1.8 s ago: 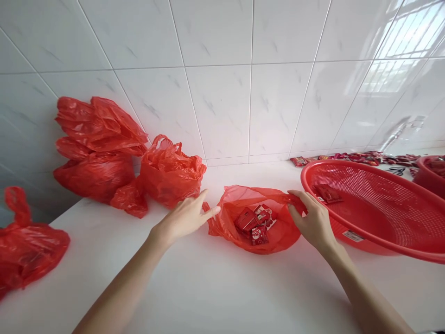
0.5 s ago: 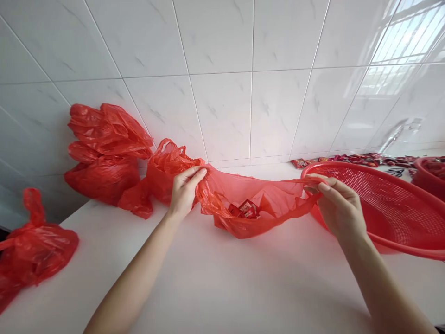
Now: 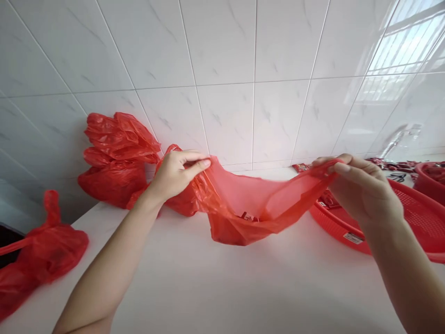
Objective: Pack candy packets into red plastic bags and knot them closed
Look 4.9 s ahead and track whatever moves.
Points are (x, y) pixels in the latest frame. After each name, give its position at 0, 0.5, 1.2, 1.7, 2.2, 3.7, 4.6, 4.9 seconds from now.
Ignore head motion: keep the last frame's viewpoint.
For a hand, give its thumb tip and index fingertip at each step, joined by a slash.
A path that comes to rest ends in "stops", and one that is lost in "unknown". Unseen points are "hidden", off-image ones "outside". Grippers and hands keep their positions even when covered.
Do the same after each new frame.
red plastic bag filled with candy: (249, 208) (259, 229) (256, 241) (255, 235) (256, 231) (249, 209) (257, 227) (257, 228)
left hand: (219, 163)/(217, 167) (242, 182)/(248, 182) (237, 185)/(237, 191) (246, 186)/(246, 194) (243, 235)/(231, 182) (226, 157)/(213, 187) (249, 207)/(255, 177) (245, 207)/(259, 187)
right hand: (329, 163)/(334, 170) (289, 188)/(280, 177) (284, 268)/(270, 242) (250, 195)/(258, 189) (249, 186)/(263, 195) (291, 155)/(290, 174) (251, 180)/(259, 189) (252, 182)/(261, 191)

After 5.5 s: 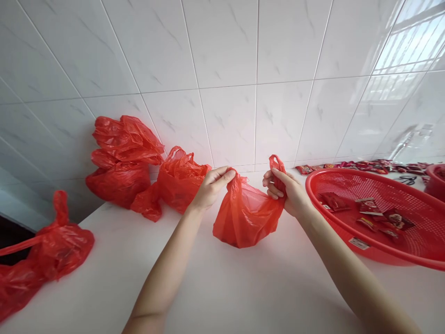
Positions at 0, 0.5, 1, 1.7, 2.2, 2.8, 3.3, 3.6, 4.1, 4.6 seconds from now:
red plastic bag filled with candy: (247, 215) (246, 231) (247, 235) (255, 224) (261, 222) (255, 222) (255, 210) (252, 208) (246, 199) (250, 211)
left hand: (239, 173)/(231, 188) (254, 195)/(255, 199) (257, 193)/(256, 184) (257, 198)/(261, 199) (257, 202)/(260, 189) (253, 200)/(258, 196) (250, 184)/(253, 183) (246, 183)/(242, 180) (228, 184)/(224, 182) (262, 193)/(260, 182)
right hand: (270, 168)/(266, 180) (243, 215)/(243, 207) (236, 205)/(252, 212) (252, 184)/(255, 199) (252, 183)/(255, 196) (250, 183)/(258, 198) (256, 177)/(255, 190) (258, 178)/(255, 184) (266, 182)/(264, 192) (253, 179)/(260, 193)

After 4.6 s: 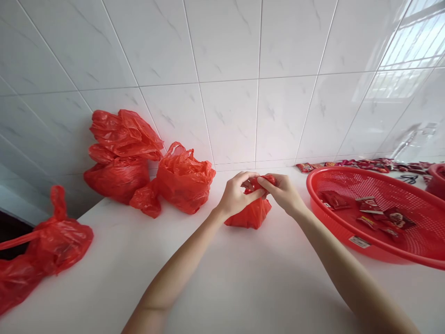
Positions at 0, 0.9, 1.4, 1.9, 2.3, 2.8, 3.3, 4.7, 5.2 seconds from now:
red plastic bag filled with candy: (250, 209) (248, 213) (245, 209) (251, 208) (247, 207) (247, 207) (248, 219) hidden hidden
left hand: (263, 190)/(261, 180) (239, 169)/(231, 158) (249, 176)/(246, 166) (238, 174)/(237, 165) (231, 177)/(227, 171) (237, 173)/(237, 165) (257, 192)/(256, 190) unknown
right hand: (255, 176)/(261, 190) (243, 209)/(243, 208) (245, 193)/(243, 193) (251, 190)/(249, 190) (255, 186)/(257, 194) (254, 184)/(253, 193) (250, 191)/(251, 203) (292, 206)/(289, 212) (280, 218)/(280, 226)

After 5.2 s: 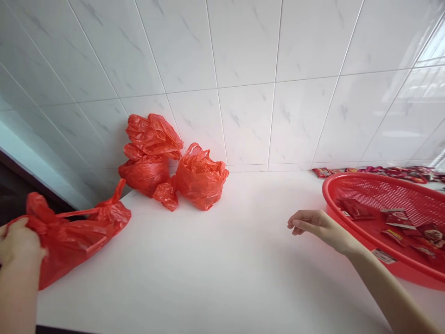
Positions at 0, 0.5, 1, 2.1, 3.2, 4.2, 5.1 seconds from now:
empty red plastic bag: hidden hidden (208, 151) (299, 239) (275, 212) (273, 217) (280, 220)
right hand: (291, 220)/(291, 229) (285, 227)/(284, 237) (279, 237)/(282, 245) (301, 212)/(291, 212) (297, 224)/(296, 202) (298, 218)/(291, 215) (303, 227)/(301, 231)

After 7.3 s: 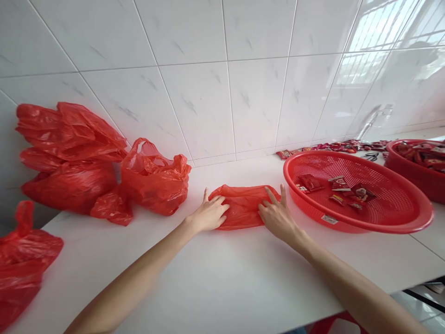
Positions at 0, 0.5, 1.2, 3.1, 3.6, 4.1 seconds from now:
handful of red candy packets: (346, 192) (346, 192) (346, 192) (346, 192) (335, 186) hidden
left hand: (223, 214)/(226, 216) (206, 211)/(225, 206) (220, 209)/(227, 208) (233, 249)/(241, 255) stops
right hand: (266, 210)/(263, 216) (265, 212)/(267, 221) (265, 218)/(259, 220) (343, 216)/(339, 208) (339, 201)/(324, 176) unknown

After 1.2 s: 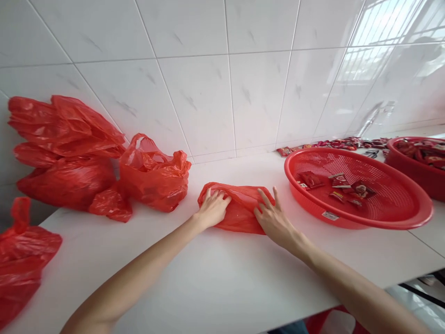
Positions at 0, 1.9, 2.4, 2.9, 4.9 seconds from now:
handful of red candy packets: (346, 189) (346, 189) (337, 183) hidden hidden
left hand: (220, 206)/(228, 204) (234, 245)/(242, 251) stops
right hand: (266, 215)/(260, 217) (343, 213)/(339, 205) (339, 198)/(324, 173) unknown

